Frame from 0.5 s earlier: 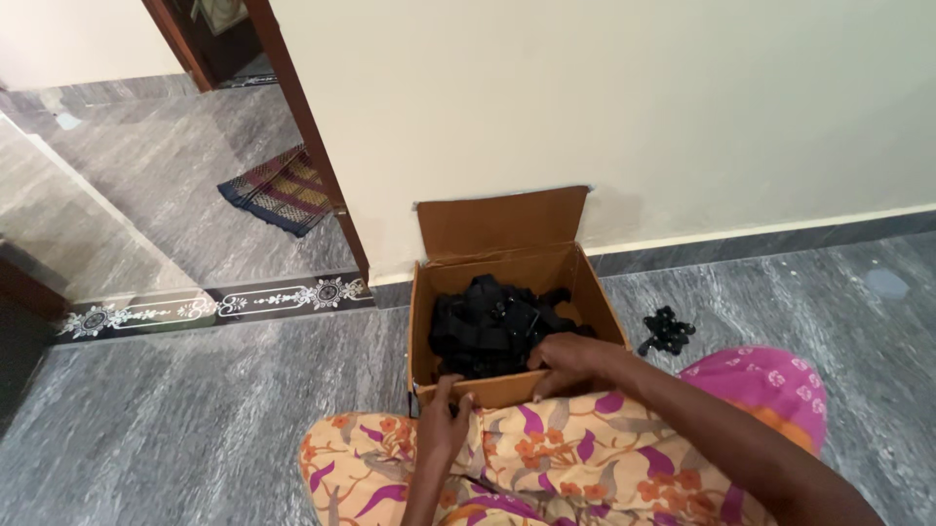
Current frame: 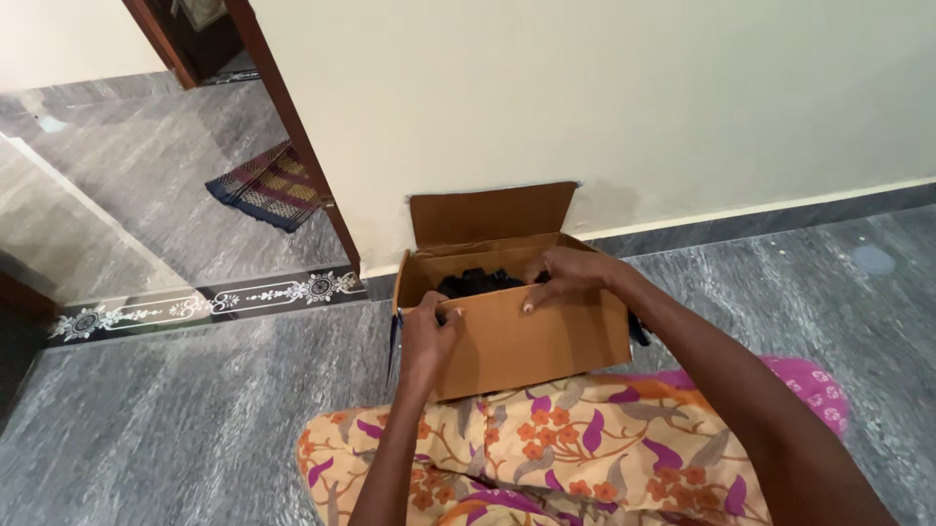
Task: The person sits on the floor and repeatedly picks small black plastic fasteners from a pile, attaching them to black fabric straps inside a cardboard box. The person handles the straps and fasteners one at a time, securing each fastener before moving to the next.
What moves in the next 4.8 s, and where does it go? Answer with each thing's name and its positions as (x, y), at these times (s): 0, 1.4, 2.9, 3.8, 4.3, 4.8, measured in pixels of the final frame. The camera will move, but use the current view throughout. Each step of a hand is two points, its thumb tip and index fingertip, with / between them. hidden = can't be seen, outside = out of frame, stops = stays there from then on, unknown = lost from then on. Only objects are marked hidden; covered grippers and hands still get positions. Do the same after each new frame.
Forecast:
open cardboard box of black straps: (509, 304) (501, 351) (489, 344) (495, 331) stops
left hand: (454, 312)/(444, 307) (497, 463)/(489, 457) (449, 445)/(445, 414) (455, 452)/(453, 431) (424, 399)/(419, 385) (435, 393)/(426, 363)
right hand: (529, 310)/(544, 299) (565, 440)/(589, 423) (561, 427)/(566, 409) (570, 430)/(578, 418) (533, 402)/(546, 388) (516, 351)/(524, 359)

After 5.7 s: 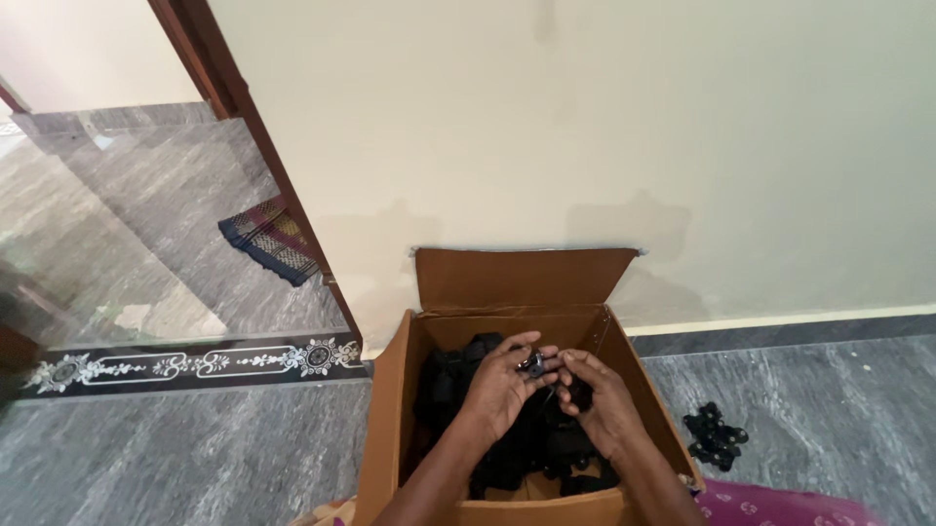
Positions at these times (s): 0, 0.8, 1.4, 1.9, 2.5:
small black plastic fastener: (581, 392) (577, 352) (575, 367) stops
left hand: (524, 348)/(536, 336) (520, 342)/(541, 340) (510, 335)/(530, 341) (505, 331)/(533, 340) (503, 328)/(533, 342)
right hand: (570, 353)/(561, 359) (558, 343)/(551, 351) (574, 318)/(548, 341) (582, 311)/(551, 331) (584, 311)/(550, 333)

